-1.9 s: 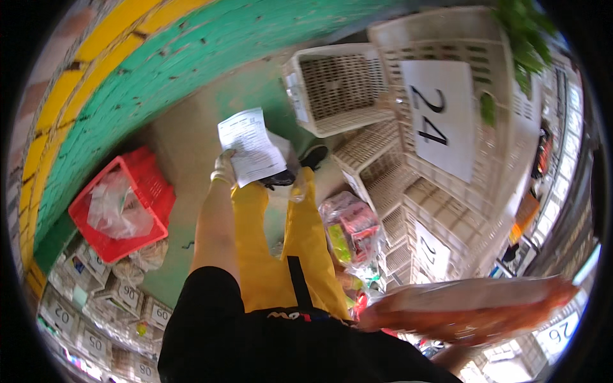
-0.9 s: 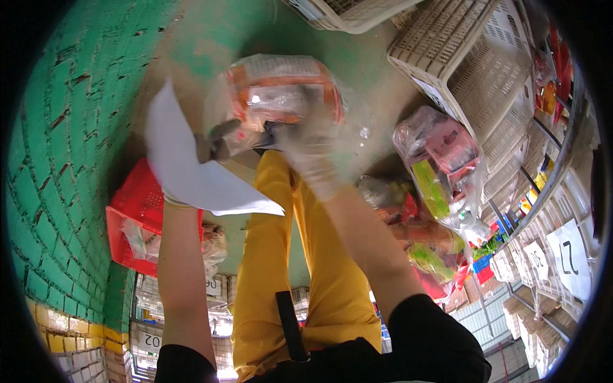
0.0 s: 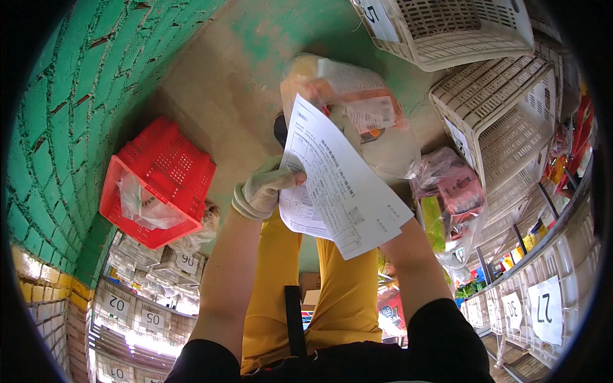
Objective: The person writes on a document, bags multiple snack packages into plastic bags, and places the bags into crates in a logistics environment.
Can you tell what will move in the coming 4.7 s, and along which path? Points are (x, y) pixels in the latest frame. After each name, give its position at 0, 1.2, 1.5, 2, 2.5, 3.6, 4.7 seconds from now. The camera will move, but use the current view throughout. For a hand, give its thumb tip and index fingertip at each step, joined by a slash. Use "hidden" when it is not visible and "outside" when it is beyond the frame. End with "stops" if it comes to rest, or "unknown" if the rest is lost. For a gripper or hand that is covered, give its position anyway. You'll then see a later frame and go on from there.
white printed order sheet: (335, 182) (347, 142) (352, 159) (330, 117) (307, 85) hidden hidden
clear plastic bag of snacks: (350, 110) (320, 98) (320, 98) (320, 93) (347, 105) stops
orange snack package: (359, 105) (313, 90) (319, 88) (303, 79) (372, 114) (342, 105) (342, 105)
left hand: (296, 181)/(314, 166) (324, 149)/(335, 143) (314, 149)/(323, 140) (323, 150)/(331, 140) (328, 156)/(336, 144) (227, 245)/(200, 206) unknown
right hand: (316, 136)/(325, 106) (373, 90)/(372, 91) (371, 102)/(374, 101) (392, 102)/(375, 98) (366, 58)/(344, 64) (465, 370)/(467, 363) unknown

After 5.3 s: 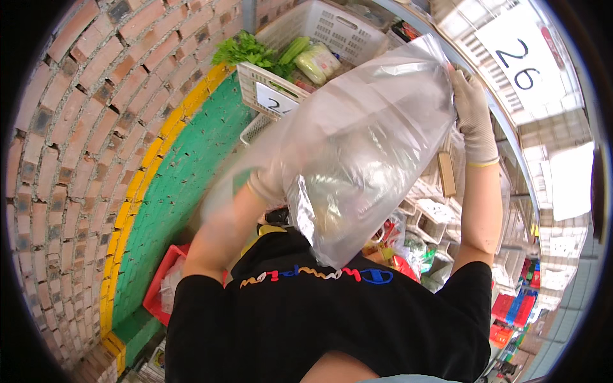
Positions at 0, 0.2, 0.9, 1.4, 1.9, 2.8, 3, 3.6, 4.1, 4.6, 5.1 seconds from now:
large clear plastic grocery bag: (354, 153) (340, 117) (254, 138) (231, 162) (215, 225) (195, 170) (205, 194) (257, 180) (247, 181) (248, 180) (254, 177)
bunch of celery: (263, 55) (263, 55) (263, 55) (263, 55) (263, 79) (319, 177) (301, 195) (286, 206) (272, 198) (270, 196) (277, 192)
wrapped pack of cabbage: (318, 63) (318, 63) (318, 63) (318, 63) (318, 63) (318, 63) (318, 63) (318, 63) (318, 63) (328, 68) (338, 59)
left hand: (304, 167)/(338, 156) (281, 176)/(313, 156) (204, 194)/(202, 185) (185, 221)/(176, 209) (239, 288)/(238, 283) (162, 192)/(168, 170) (226, 257)/(238, 238) (264, 200)/(264, 197) (263, 201)/(265, 203) (260, 210)/(262, 211) (258, 204)/(261, 208)
right hand: (450, 65)/(441, 70) (427, 41)/(420, 51) (308, 86)/(307, 87) (268, 135)/(245, 116) (264, 72)/(267, 79) (359, 190)/(325, 160) (296, 198)/(273, 181) (286, 199)/(287, 198) (311, 83)/(312, 82) (324, 73)/(314, 74) (345, 57)/(341, 49)

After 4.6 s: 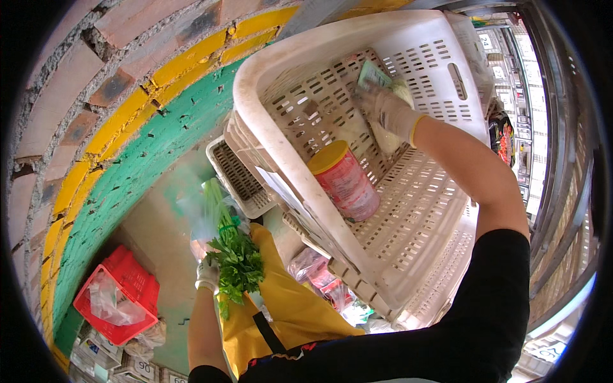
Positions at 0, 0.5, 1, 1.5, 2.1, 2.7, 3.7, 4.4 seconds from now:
large clear plastic grocery bag: (206, 211) (215, 210) (191, 221) (202, 211) (196, 202) (206, 211) (192, 219) (197, 209)
bunch of celery: (230, 244) (241, 246) (200, 227) (232, 250) (221, 240) (231, 244) (221, 248) (228, 243)
wrapped pack of cabbage: (391, 120) (421, 129) (226, 297) (198, 208) (182, 202) (195, 211) (180, 207) (187, 203)
red canister with yellow lid: (345, 182) (345, 182) (345, 182) (345, 182) (345, 182) (448, 349) (179, 243) (185, 239)
green and blue flat packet: (374, 77) (374, 77) (374, 77) (374, 77) (374, 77) (374, 77) (374, 77) (444, 102)
left hand: (214, 260)/(216, 258) (213, 255)/(216, 257) (192, 245)/(196, 243) (221, 282)/(216, 273) (197, 242)/(200, 243) (196, 243)/(197, 242) (176, 252)/(180, 258) (200, 259)/(198, 258)
right hand: (379, 120)/(362, 112) (432, 132)/(433, 116) (249, 288)/(251, 268) (216, 271)/(218, 275) (364, 185)/(377, 143) (441, 299)/(444, 247) (358, 316)/(334, 289) (441, 124)/(441, 112)

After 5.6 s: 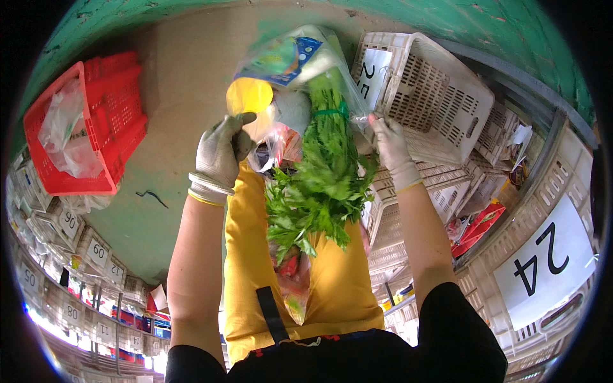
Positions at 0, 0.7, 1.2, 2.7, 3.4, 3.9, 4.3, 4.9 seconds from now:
white printed order sheet: hidden hidden hidden hidden (318, 117) (322, 111) (313, 103) (311, 104)
clear plastic bag of snacks: (285, 134) (285, 134) (285, 134) (285, 134) (311, 142) (322, 133) (323, 130) (313, 133)
orange snack package: (287, 144) (287, 144) (287, 144) (287, 144) (275, 142) (279, 126) (290, 122) (289, 128)
large clear plastic grocery bag: (297, 86) (306, 72) (310, 78) (225, 138) (309, 53) stops
bunch of celery: (324, 163) (304, 167) (322, 146) (300, 79) (324, 35) stops
wrapped pack of cabbage: (319, 62) (344, 65) (346, 71) hidden (329, 55) hidden hidden hidden
red canister with yellow lid: (251, 99) (292, 72) (300, 90) hidden (311, 29) hidden hidden hidden
green and blue flat packet: (281, 59) (312, 48) (324, 53) hidden hidden hidden hidden hidden
left hand: (234, 119)/(253, 117) (340, 129)/(326, 107) (291, 48)/(295, 58) (223, 106)/(216, 98) (284, 172)/(288, 174) (302, 173)/(295, 167) (288, 113)/(295, 121) (310, 130)/(306, 126)
right hand: (375, 111)/(363, 117) (373, 90)/(332, 81) (342, 140)/(345, 130) (420, 50)/(409, 48) (319, 200)/(312, 198) (322, 164)/(310, 144) (328, 165)/(321, 166) (283, 183)/(288, 170)

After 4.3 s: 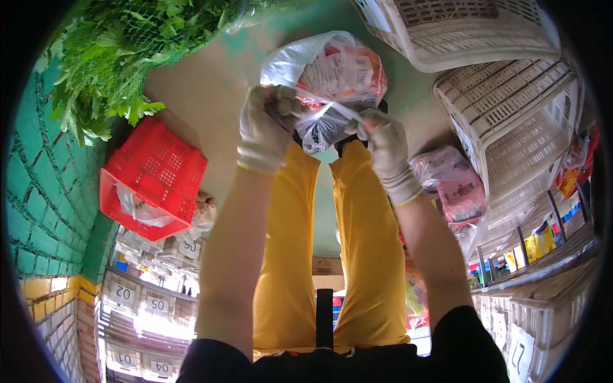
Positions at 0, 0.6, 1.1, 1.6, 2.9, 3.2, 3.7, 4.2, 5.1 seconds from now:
clear plastic bag of snacks: (326, 81) (326, 89) (327, 84) (324, 80) (370, 63) (358, 63) (350, 76) (360, 81) (342, 73)
orange snack package: (340, 75) (348, 78) (349, 79) (345, 74) (365, 35) (341, 40) (344, 49) (357, 54) (329, 45)
large clear plastic grocery bag: (268, 10) (268, 10) outside (257, 6) outside outside (279, 8) outside (250, 3)
bunch of celery: (139, 53) (139, 53) (167, 45) (211, 87) (200, 113) (165, 109) (206, 125) (233, 138) (206, 115)
wrapped pack of cabbage: hidden hidden outside outside (320, 12) (296, 22) (322, 28) (316, 13) (295, 22)
red canister with yellow lid: hidden hidden outside (195, 5) outside outside outside outside (222, 3)
left hand: (274, 89)/(288, 92) (309, 91)/(306, 88) outside (197, 20)/(185, 8) (303, 119)/(322, 99) (272, 125)/(281, 108) (283, 56)/(277, 62) (271, 108)/(304, 100) (291, 35)/(324, 15)
right hand: (363, 123)/(357, 126) (333, 162)/(331, 144) (338, 138)/(339, 138) (367, 132)/(358, 127) (343, 70)/(304, 70) (280, 96)/(280, 86) (313, 121)/(315, 109) (307, 98)/(299, 65) (266, 107)/(278, 89)

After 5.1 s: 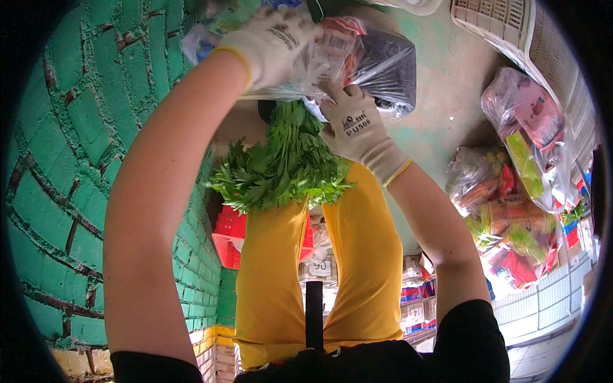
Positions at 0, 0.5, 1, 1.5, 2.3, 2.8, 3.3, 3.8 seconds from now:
white printed order sheet: hidden hidden hidden (308, 57) (375, 93) (375, 93) (373, 93) (411, 132)
clear plastic bag of snacks: (369, 65) (366, 62) (382, 65) (320, 47) (390, 79) (390, 79) (405, 87) (437, 129)
orange snack package: (340, 50) (339, 48) (361, 50) (378, 54) (409, 64) (409, 64) (413, 94) (443, 129)
large clear plastic grocery bag: (254, 53) (255, 48) (266, 56) (418, 95) (458, 119) (440, 135) (447, 131) (475, 174)
bunch of celery: (283, 158) (286, 159) (311, 162) (321, 129) (446, 203) (454, 218) (414, 206) (432, 224)
wrapped pack of cabbage: (301, 44) (297, 49) (329, 41) (408, 93) hidden hidden (445, 115) hidden
red canister with yellow lid: (232, 69) (231, 78) (237, 82) (451, 163) (424, 156) (408, 153) (403, 148) (421, 182)
green and blue flat packet: (225, 24) (248, 30) (256, 48) (457, 200) hidden hidden hidden hidden
left hand: (306, 58)/(316, 25) (213, 58)/(229, 59) (243, 106)/(242, 83) (415, 181)/(415, 139) (371, 154)/(370, 132) (405, 236)/(417, 223) (233, 222)/(233, 202) (206, 265)/(209, 257)
right hand: (329, 126)/(329, 105) (318, 104)/(324, 92) (336, 105)/(336, 96) (363, 155)/(362, 143) (401, 175)/(399, 162) (434, 253)/(428, 232) (407, 125)/(407, 125) (436, 155)/(432, 145)

